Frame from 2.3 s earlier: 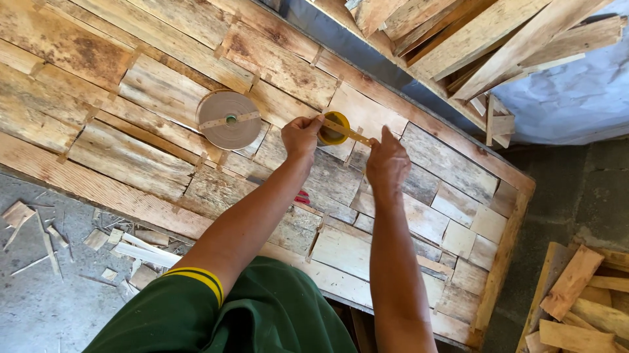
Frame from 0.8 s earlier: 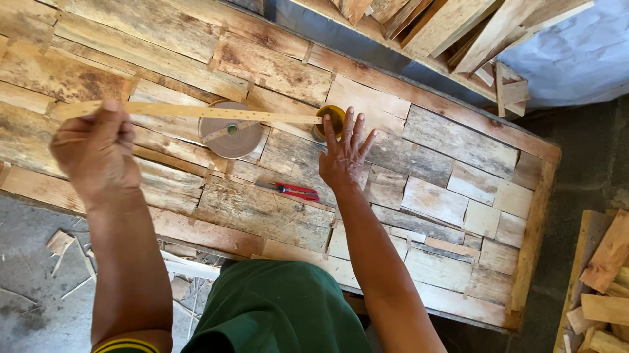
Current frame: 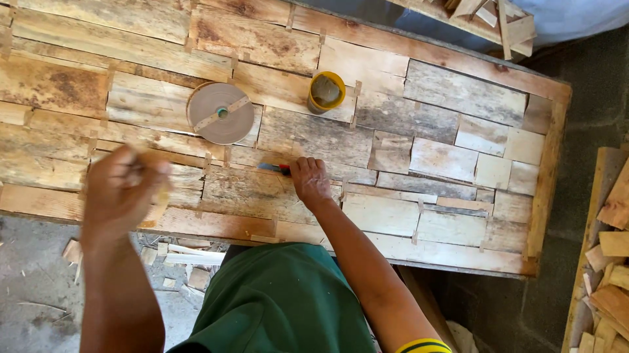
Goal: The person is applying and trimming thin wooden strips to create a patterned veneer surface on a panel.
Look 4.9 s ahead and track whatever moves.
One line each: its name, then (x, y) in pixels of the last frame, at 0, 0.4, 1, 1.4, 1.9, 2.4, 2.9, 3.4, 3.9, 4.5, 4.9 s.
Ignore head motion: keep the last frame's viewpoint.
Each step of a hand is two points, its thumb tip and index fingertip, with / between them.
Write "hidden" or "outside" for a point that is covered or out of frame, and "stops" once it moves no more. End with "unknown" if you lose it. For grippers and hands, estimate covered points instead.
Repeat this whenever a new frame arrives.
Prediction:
red utility knife: (282, 169) (311, 158) (419, 161) (413, 150) (380, 147) (374, 146) (379, 147) (383, 138) (400, 159) (395, 159) (390, 159)
strip of brown veneer tape: (157, 191) (257, 173) (361, 202) (367, 173) (358, 171) (355, 167) (355, 166) (356, 166) (348, 170) stops
left hand: (164, 165)/(163, 171) (287, 171)/(282, 176) (375, 180)/(364, 187) (368, 165)/(362, 179) (355, 169)/(354, 176) (347, 165)/(347, 177) (346, 165)/(345, 175) (347, 168)/(349, 177) (347, 169)/(346, 170) (348, 166)/(347, 166) (347, 163)/(347, 164)
right hand: (298, 174)/(294, 166) (312, 168)/(310, 161) (377, 172)/(374, 161) (374, 157)/(375, 152) (357, 155)/(358, 144) (352, 156)/(354, 146) (353, 152)/(355, 146) (358, 150)/(362, 135) (383, 166)/(378, 158) (378, 166)/(373, 157) (374, 167)/(369, 158)

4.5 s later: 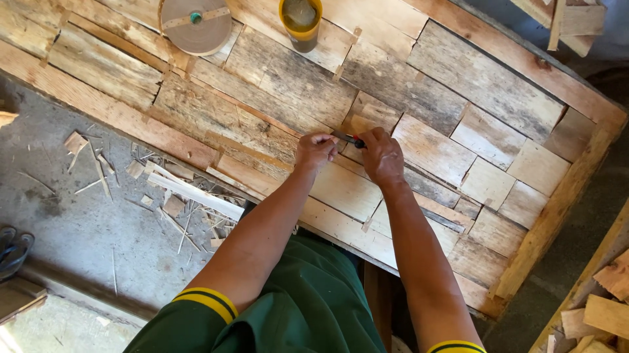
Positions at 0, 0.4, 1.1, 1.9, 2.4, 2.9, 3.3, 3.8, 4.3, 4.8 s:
red utility knife: (356, 141) (349, 139) (363, 133) (367, 180) (367, 217) (364, 218) (358, 214) (320, 253) (274, 247) (356, 211)
strip of brown veneer tape: (336, 145) (335, 140) (281, 164) (238, 173) (340, 220) (338, 217) (336, 219) (312, 229) (243, 246) (346, 216)
left hand: (336, 139)/(336, 139) (337, 136)/(338, 137) (283, 128)/(284, 132) (300, 212)/(304, 214) (340, 225)/(342, 225) (336, 220)/(338, 220) (334, 221)/(335, 220) (313, 236)/(318, 222) (238, 262)/(244, 229) (346, 216)/(347, 212)
right hand: (363, 150)/(361, 137) (359, 149)/(355, 136) (353, 136)/(365, 133) (348, 184)/(351, 174) (347, 222)/(353, 210) (343, 218)/(350, 203) (343, 217)/(351, 211) (323, 250)/(328, 242) (268, 252)/(278, 237) (354, 220)/(364, 208)

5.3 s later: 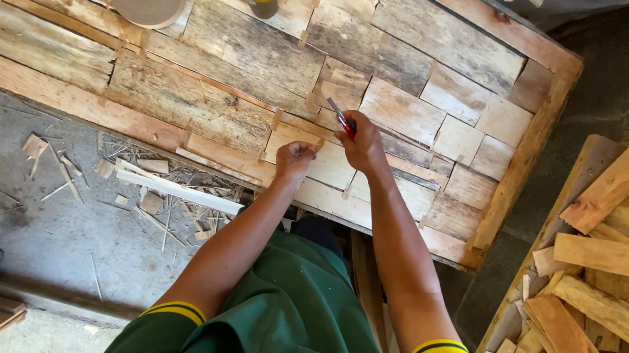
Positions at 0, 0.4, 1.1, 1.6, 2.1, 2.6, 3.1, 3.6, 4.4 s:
red utility knife: (345, 123) (330, 112) (325, 106) (325, 102) (318, 98) (316, 99) (313, 99) (312, 102) (326, 98)
strip of brown veneer tape: (320, 144) (318, 133) (316, 126) (316, 122) stops
left hand: (317, 147)/(315, 150) (317, 134)/(316, 140) (315, 129)/(315, 131) (315, 124)/(308, 122) (312, 127)/(312, 135) (313, 127)/(311, 132) (308, 125)/(305, 137) (311, 126)/(301, 136) (307, 133)/(301, 138)
right hand: (338, 132)/(346, 114) (321, 128)/(326, 114) (319, 120)/(325, 103) (320, 115)/(329, 102) (318, 108)/(327, 93) (318, 107)/(325, 92) (316, 106)/(323, 92) (311, 108)/(320, 95) (316, 108)/(333, 100)

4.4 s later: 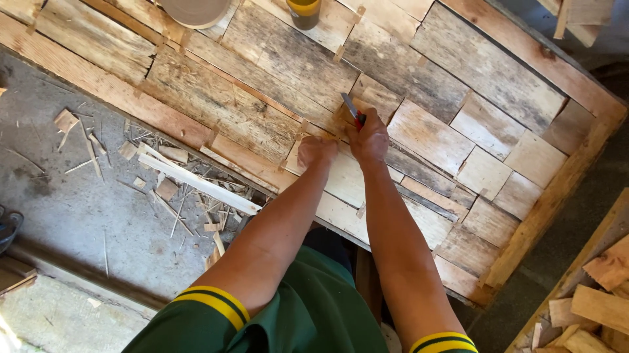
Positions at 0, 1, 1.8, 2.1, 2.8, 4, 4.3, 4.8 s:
red utility knife: (357, 116) (354, 148) (421, 191) (445, 187) (439, 185) (410, 171) stops
strip of brown veneer tape: (340, 135) (332, 146) hidden hidden hidden hidden hidden hidden
left hand: (332, 146)/(326, 150) (333, 139)/(327, 141) (337, 153)/(336, 155) (363, 192)/(364, 192) (390, 207)/(386, 205) (388, 206)/(388, 199) (391, 205)/(388, 200) (393, 202)/(391, 191)
right hand: (346, 124)/(364, 118) (357, 158)/(360, 142) (419, 193)/(426, 188) (448, 188)/(451, 183) (438, 185)/(441, 182) (411, 176)/(416, 164) stops

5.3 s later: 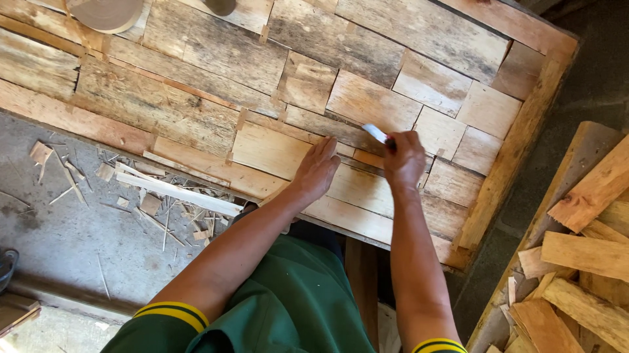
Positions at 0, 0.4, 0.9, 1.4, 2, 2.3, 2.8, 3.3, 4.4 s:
red utility knife: (385, 140) (396, 157) (388, 147) (378, 138) (376, 136) (376, 136) (368, 121) (351, 98) (424, 139)
left hand: (334, 165)/(333, 160) (331, 166)/(333, 160) (330, 165)/(330, 160) (331, 165)/(331, 159) (328, 160)/(328, 157) (330, 155)/(329, 149) (332, 153)/(329, 150) stops
right hand: (387, 142)/(386, 137) (398, 162)/(398, 147) (389, 152)/(391, 143) (377, 139)/(377, 135) (379, 139)/(378, 135) (381, 141)/(379, 135) (374, 128)/(371, 119) (340, 114)/(354, 75) (421, 143)/(427, 138)

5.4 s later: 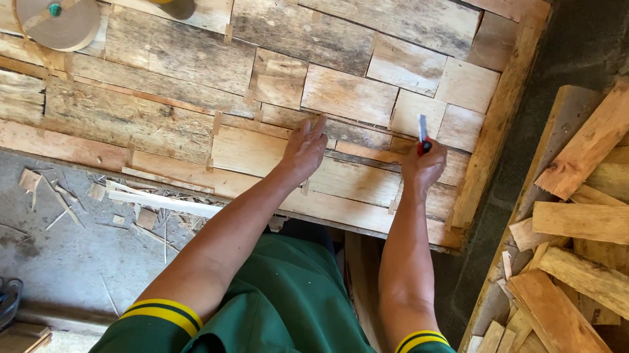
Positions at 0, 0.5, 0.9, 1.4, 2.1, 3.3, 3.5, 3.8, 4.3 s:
red utility knife: (424, 142) (419, 148) (416, 147) (415, 131) (401, 99) (402, 60) (397, 48) stops
left hand: (320, 146)/(316, 147) (320, 146)/(314, 150) (321, 145)/(316, 146) (317, 147)/(315, 147) (317, 141)/(318, 134) stops
right hand: (419, 143)/(425, 139) (412, 149)/(420, 147) (411, 148)/(416, 146) (413, 134)/(419, 126) (391, 111)/(402, 85) (395, 71)/(406, 50) (389, 63)/(400, 34) stops

